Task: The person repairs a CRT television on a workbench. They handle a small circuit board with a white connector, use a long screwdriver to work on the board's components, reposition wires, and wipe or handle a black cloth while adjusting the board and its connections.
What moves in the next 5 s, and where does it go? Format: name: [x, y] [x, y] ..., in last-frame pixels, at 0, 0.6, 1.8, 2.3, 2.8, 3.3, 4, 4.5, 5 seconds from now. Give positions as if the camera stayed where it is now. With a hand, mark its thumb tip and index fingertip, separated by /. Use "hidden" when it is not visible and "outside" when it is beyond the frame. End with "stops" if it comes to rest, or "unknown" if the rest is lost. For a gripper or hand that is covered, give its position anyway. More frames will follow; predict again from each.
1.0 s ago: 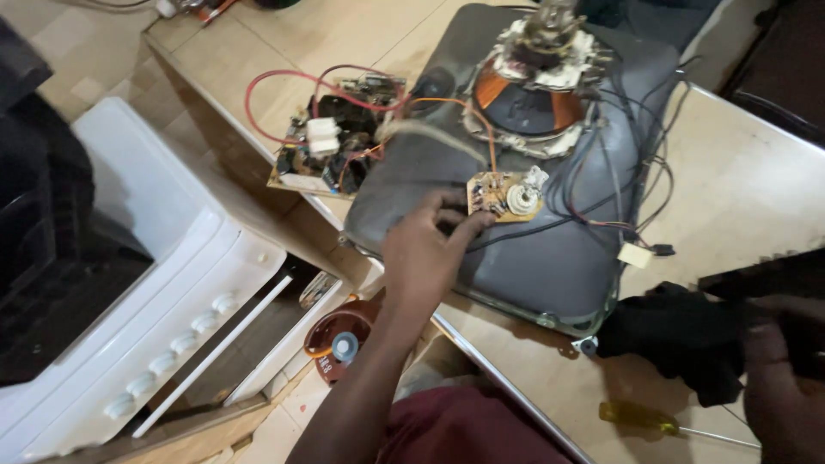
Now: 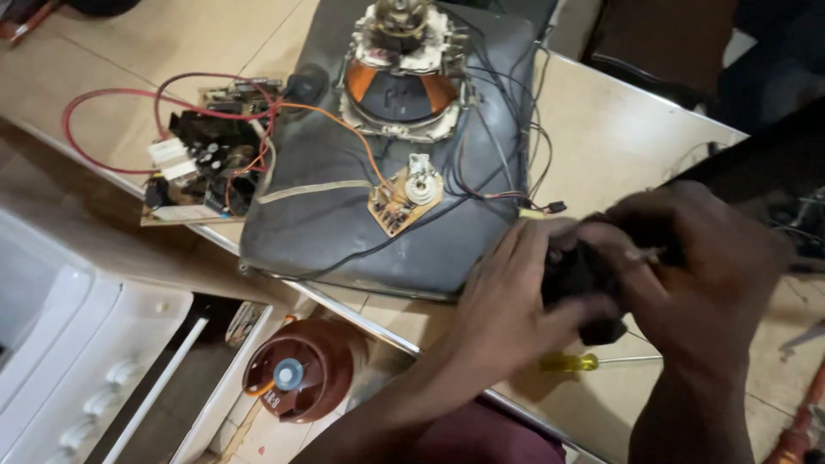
black cloth: [580, 284] [615, 310] [611, 322] [587, 319] [579, 317] [563, 318] [553, 325] stops
long thin silver metal rod: hidden [789, 352] [671, 333] [642, 329] [630, 324] [613, 322] [591, 337] [602, 310] [615, 303]
left hand: [605, 309]/[569, 229] [647, 228]/[626, 233] [631, 250]/[637, 251] [594, 241]/[612, 261] [580, 238]/[599, 266] [560, 239]/[573, 240] [543, 265]/[575, 259] [536, 256]/[581, 225] [535, 243]/[553, 226]
right hand: [596, 231]/[618, 216] [811, 350]/[756, 338] [674, 356]/[692, 345] [636, 341]/[651, 330] [622, 338]/[638, 329] [610, 340]/[623, 328] [561, 343]/[578, 330] [626, 352]/[596, 323] [631, 332]/[647, 312]

